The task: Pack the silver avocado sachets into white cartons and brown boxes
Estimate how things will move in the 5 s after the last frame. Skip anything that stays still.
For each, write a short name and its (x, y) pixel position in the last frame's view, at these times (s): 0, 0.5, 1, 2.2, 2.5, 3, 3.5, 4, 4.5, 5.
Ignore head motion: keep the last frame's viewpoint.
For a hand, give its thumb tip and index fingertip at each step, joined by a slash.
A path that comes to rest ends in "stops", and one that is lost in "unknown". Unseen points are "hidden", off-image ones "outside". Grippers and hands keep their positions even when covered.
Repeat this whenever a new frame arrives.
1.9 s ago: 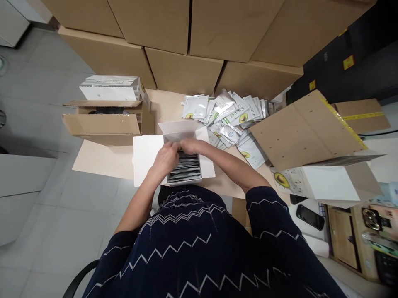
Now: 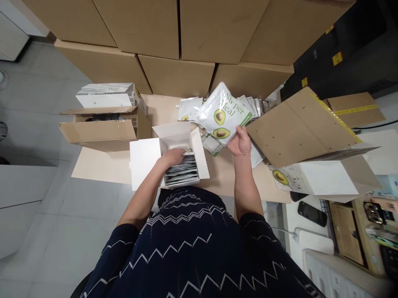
silver avocado sachet: (221, 116) (174, 147) (179, 152) hidden hidden hidden hidden hidden hidden hidden
silver avocado sachet: (212, 145) (212, 145) (212, 145) (216, 143) (217, 146) (222, 133) (172, 143) (172, 144) hidden hidden
silver avocado sachet: hidden hidden hidden hidden hidden (221, 145) (221, 145) (221, 145) (218, 146) (212, 143)
left hand: (184, 156)/(185, 155) (172, 158)/(174, 159) (174, 154)/(174, 154) (178, 155)/(185, 149) (178, 156)/(185, 149) (178, 154)/(185, 149) (174, 154)/(174, 152) (173, 152)/(174, 150) (175, 153)/(177, 150) (176, 154)/(180, 143)
right hand: (237, 126)/(232, 119) (181, 144)/(174, 145) (177, 152)/(175, 154) (200, 142)/(205, 134) (203, 145)/(202, 142) (236, 133)/(233, 126) (181, 143)/(174, 142) (177, 146)/(176, 150) (213, 133)/(214, 129) unknown

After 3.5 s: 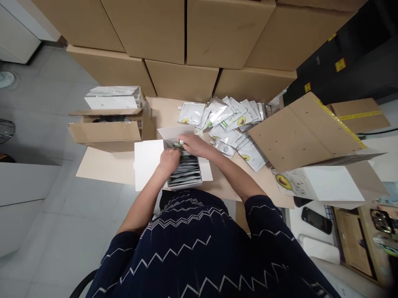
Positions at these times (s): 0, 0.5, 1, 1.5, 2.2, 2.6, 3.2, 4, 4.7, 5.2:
white carton: (183, 160) (183, 160) (183, 160) (183, 160) (183, 160) (183, 160) (183, 160) (190, 154) (197, 152) (195, 152)
silver avocado sachet: (225, 148) (225, 148) (221, 148) (215, 145) (201, 138) (176, 145) (177, 147) hidden hidden hidden
left hand: (178, 155)/(178, 154) (176, 154)/(178, 152) (178, 155)/(180, 151) (179, 156)/(184, 145) (179, 155)/(184, 148) (179, 156)/(183, 148) (182, 158)/(184, 151) (171, 170)/(169, 171) (182, 188)/(177, 186) (184, 183)/(176, 174)
right hand: (185, 144)/(178, 144) (181, 148)/(180, 151) (216, 135)/(217, 132) unknown

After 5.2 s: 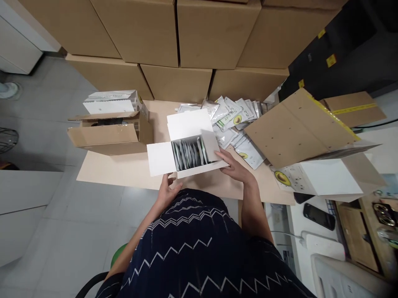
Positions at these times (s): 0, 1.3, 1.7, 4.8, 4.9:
white carton: (192, 151) (193, 145) (195, 147) (122, 160) (122, 160)
brown cardboard box with yellow tape: (300, 135) (300, 135) (300, 135) (206, 144) (200, 152)
left hand: (182, 182)/(174, 174) (185, 160)/(168, 142) (182, 155)/(165, 132) (223, 174)/(222, 163) (221, 171)/(224, 164)
right hand: (219, 169)/(214, 152) (210, 155)/(220, 138) (210, 155)/(219, 137) (233, 166)/(223, 168) (224, 169)/(215, 172)

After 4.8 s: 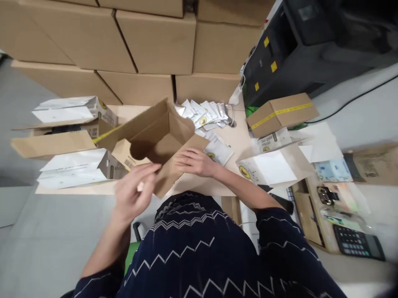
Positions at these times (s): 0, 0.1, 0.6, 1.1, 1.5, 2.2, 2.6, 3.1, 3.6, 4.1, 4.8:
brown cardboard box with yellow tape: (159, 149) (153, 157) (146, 161) (144, 155) (156, 155) (154, 162) (151, 159) (147, 160) (151, 158) stops
silver avocado sachet: (218, 151) (218, 151) (218, 151) (218, 151) (216, 147) (169, 147) (167, 161) (161, 176) (160, 175) (170, 179) (178, 177)
left hand: (152, 176)/(156, 167) (161, 174)/(167, 167) (144, 185)/(145, 180) (157, 185)/(158, 184) (170, 186)/(168, 186) (174, 186)/(173, 184) (162, 187)/(164, 188) (163, 186)/(165, 184) (165, 186)/(162, 187) (167, 183)/(164, 169) (165, 184)/(169, 183)
right hand: (183, 167)/(173, 170) (179, 171)/(172, 174) (182, 160)/(174, 162) (201, 148)/(203, 139) (210, 157)/(215, 145) (177, 156)/(173, 150) (173, 163)/(170, 160) (167, 186)/(166, 185) (169, 178)/(166, 177) (168, 184)/(169, 185) (202, 153)/(204, 148)

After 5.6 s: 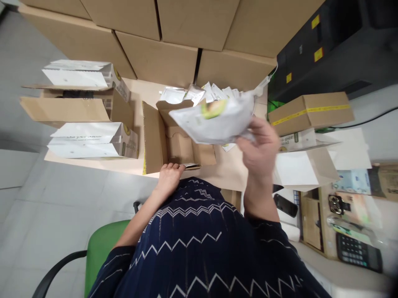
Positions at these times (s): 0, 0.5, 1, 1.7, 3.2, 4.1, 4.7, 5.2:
silver avocado sachet: (215, 118) (177, 160) (174, 161) (183, 161) hidden hidden hidden hidden
silver avocado sachet: (226, 137) (226, 137) (226, 137) (226, 137) (222, 138) (173, 164) (174, 152) (183, 162)
left hand: (179, 171)/(182, 170) (180, 170)/(183, 170) (179, 169)/(182, 169) (180, 166)/(179, 158) (176, 173)/(185, 164) (178, 172)/(183, 170) (178, 174)/(186, 168) (175, 164)/(176, 154)
right hand: (236, 137)/(237, 119) (186, 164)/(183, 160) (182, 160)/(182, 161) unknown

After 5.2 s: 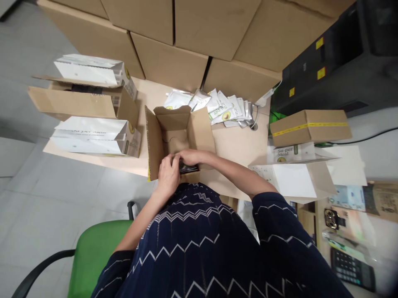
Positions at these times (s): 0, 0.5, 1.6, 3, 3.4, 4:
silver avocado sachet: (207, 132) (207, 132) (211, 155) (173, 160) (184, 165) hidden
left hand: (177, 166)/(179, 156) (179, 163)/(179, 163) (178, 168)/(178, 169) (178, 166)/(176, 165) (174, 165)/(178, 150) (179, 163)/(179, 163)
right hand: (180, 162)/(178, 164) (209, 125)/(204, 125) (212, 159)/(215, 141) (181, 160)/(180, 163) unknown

